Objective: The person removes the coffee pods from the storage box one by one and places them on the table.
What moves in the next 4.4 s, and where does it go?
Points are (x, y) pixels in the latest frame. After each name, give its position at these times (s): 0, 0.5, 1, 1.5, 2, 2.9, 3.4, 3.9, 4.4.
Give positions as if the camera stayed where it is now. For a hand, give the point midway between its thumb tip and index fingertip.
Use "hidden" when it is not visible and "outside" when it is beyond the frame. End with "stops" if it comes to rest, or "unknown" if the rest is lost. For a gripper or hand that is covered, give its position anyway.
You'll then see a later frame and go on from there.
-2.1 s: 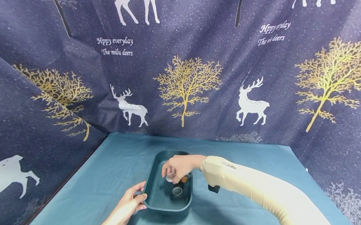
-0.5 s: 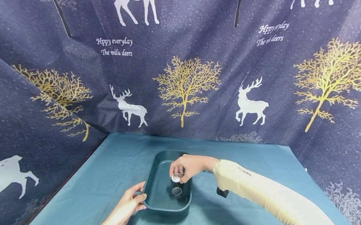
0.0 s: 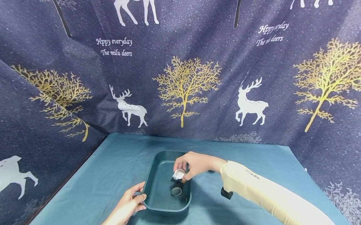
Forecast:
dark coffee pod with silver lid: (179, 174) (186, 167) (200, 159) (215, 157) (225, 157) (232, 165) (232, 167) stops
right hand: (178, 177) (185, 169) (198, 160) (213, 158) (224, 159) (232, 167) (232, 169) stops

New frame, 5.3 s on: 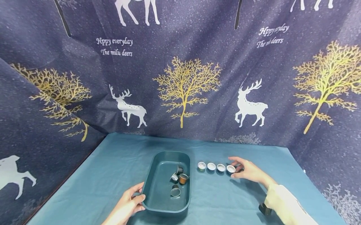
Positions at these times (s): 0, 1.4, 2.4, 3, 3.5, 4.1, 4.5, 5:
right hand: (230, 167) (198, 154) (180, 158) (173, 166) (169, 182) (172, 192) (174, 195) (178, 196)

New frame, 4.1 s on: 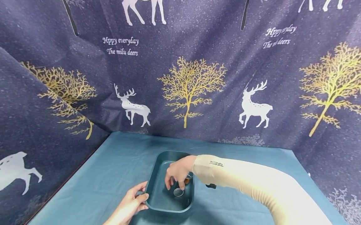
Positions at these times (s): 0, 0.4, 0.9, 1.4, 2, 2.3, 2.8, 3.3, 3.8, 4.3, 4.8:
black coffee pod with silver lid: (178, 192) (178, 192) (181, 194) (179, 198) (177, 187) (176, 184) (178, 180) (181, 177) (181, 171) (183, 168) (186, 166)
right hand: (175, 191) (177, 195) (181, 196) (179, 199) (176, 187) (176, 184) (177, 180) (179, 178) (180, 172) (182, 169) (185, 168)

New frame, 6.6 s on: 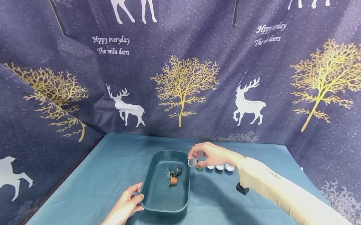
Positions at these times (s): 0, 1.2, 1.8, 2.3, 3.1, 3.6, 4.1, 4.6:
black coffee pod with silver lid: (193, 162) (202, 170) (201, 174) stops
right hand: (192, 164) (201, 172) (202, 177) (201, 177) (201, 178) (200, 178) (200, 176) (203, 174)

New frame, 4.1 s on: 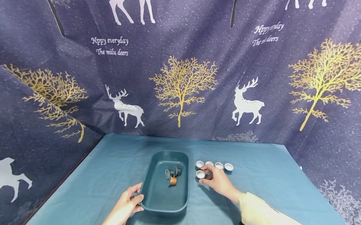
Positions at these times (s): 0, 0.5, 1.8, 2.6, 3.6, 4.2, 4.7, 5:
silver coffee pod: (169, 174) (169, 174) (169, 174) (169, 174) (169, 174) (166, 174) (161, 176) (161, 176)
right hand: (199, 176) (203, 174) (184, 159) (176, 168) (166, 171) (164, 174) (159, 176) (159, 177)

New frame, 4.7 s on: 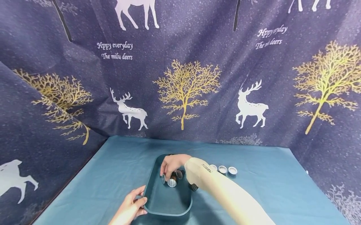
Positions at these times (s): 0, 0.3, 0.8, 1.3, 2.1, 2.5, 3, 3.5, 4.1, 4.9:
silver coffee pod: (165, 178) (165, 178) (162, 178) (159, 169) (166, 163) (176, 160) (191, 160) (200, 165) (209, 168) (213, 172)
right hand: (162, 179) (162, 180) (162, 177) (158, 171) (166, 165) (175, 162) (191, 162) (200, 167) (209, 170) (214, 174)

